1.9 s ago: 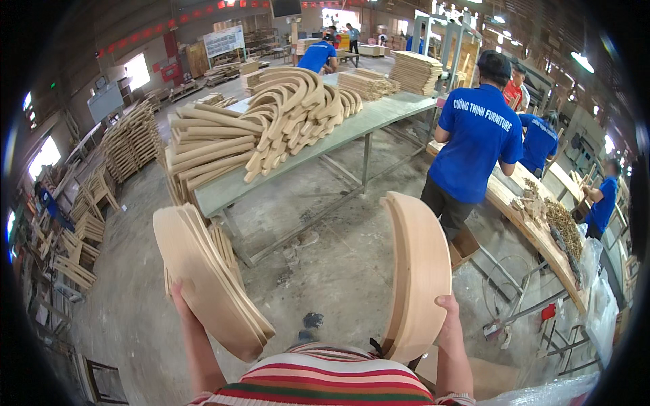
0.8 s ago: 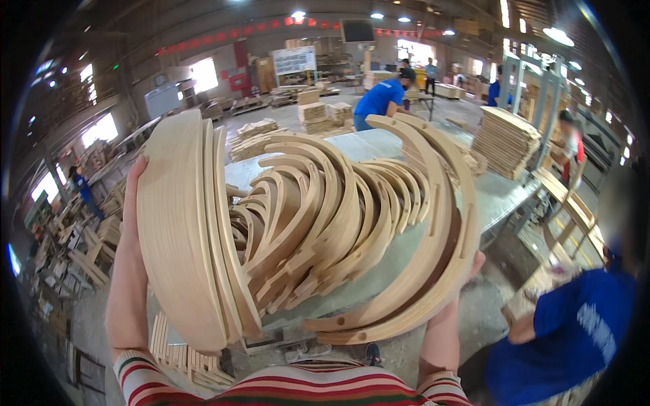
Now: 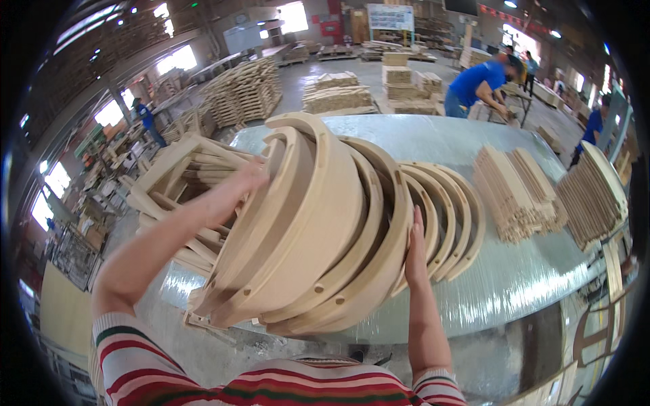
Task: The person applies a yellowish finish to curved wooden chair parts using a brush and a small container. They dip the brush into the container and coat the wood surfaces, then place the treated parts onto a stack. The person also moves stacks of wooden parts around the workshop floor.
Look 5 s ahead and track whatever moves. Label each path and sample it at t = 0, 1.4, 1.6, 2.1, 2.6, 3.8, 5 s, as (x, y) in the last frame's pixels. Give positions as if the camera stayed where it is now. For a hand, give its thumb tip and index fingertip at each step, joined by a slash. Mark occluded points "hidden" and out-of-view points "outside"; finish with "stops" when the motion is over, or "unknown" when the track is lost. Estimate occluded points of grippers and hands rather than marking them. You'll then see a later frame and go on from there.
bundle of curved wooden chair backs: (292, 218) (233, 256) (233, 256) hidden hidden hidden hidden
bundle of curved wooden chair backs: (374, 254) (369, 232) (349, 231) hidden hidden hidden hidden
left hand: (277, 178)/(264, 157) (264, 311)/(276, 302) (266, 306)/(282, 303) (237, 401)/(245, 400) outside outside outside
right hand: (417, 223)/(417, 207) (391, 281)/(416, 251) (407, 271)/(421, 247) (299, 367)/(300, 362) (255, 370)/(256, 365) (139, 369)/(141, 369) (171, 399)/(170, 397)

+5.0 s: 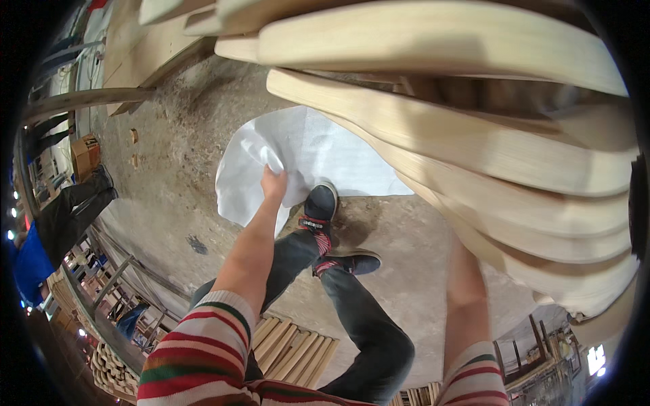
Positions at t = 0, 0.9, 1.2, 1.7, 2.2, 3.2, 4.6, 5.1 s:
right hand: (431, 183)/(438, 185) outside/(428, 402) (455, 391)/(452, 374) (529, 367)/(521, 347) unknown

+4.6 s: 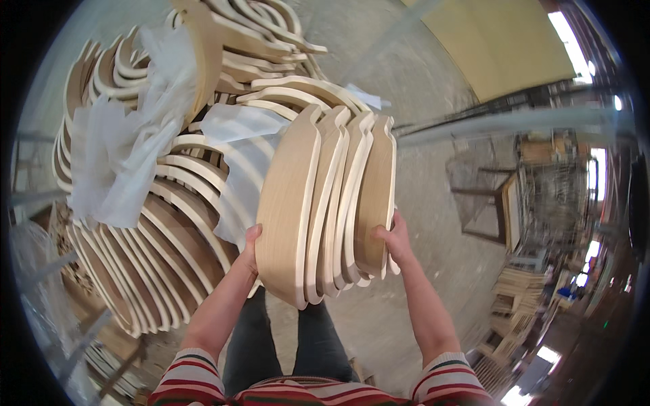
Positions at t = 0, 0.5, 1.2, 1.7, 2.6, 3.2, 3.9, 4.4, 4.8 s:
nested stack of curved wooden chair backs: (310, 203) (271, 266) (175, 280) (134, 263) (149, 285) stops
pair of curved wooden chair backs: (376, 198) (356, 284) (249, 290) (202, 305) (245, 338) outside outside hidden hidden
single curved wooden chair back: hidden hidden (324, 281) (324, 281) (282, 308) outside outside hidden outside
left hand: (258, 226)/(289, 221) (225, 316)/(258, 297) (122, 286)/(154, 262) (90, 271)/(106, 255) (243, 306)/(246, 292) (221, 399)/(227, 385) unknown
right hand: (375, 232)/(378, 211) (339, 319)/(340, 294) (251, 308)/(252, 281) (200, 299)/(200, 281) (251, 348)/(252, 314) outside unknown

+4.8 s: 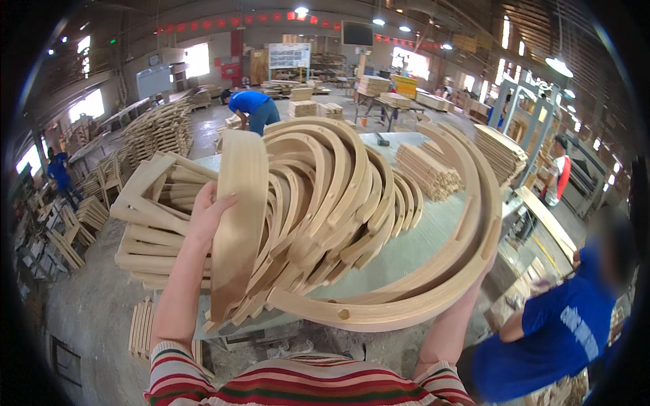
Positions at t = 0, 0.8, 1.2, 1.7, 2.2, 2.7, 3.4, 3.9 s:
pair of curved wooden chair backs: (452, 269) (373, 186) (395, 180) (398, 170) (396, 166) hidden hidden hidden
single curved wooden chair back: (240, 218) (221, 167) (249, 173) (287, 190) (290, 202) hidden hidden hidden
left hand: (238, 195)/(234, 184) (270, 113)/(252, 111) (285, 134)/(267, 130) (295, 167)/(288, 173) (315, 174)/(290, 169) outside unknown
right hand: (500, 228)/(488, 206) (397, 141)/(385, 138) (392, 182)/(389, 169) (400, 172)/(394, 162) (413, 202)/(405, 191) (303, 387)/(298, 382) outside outside

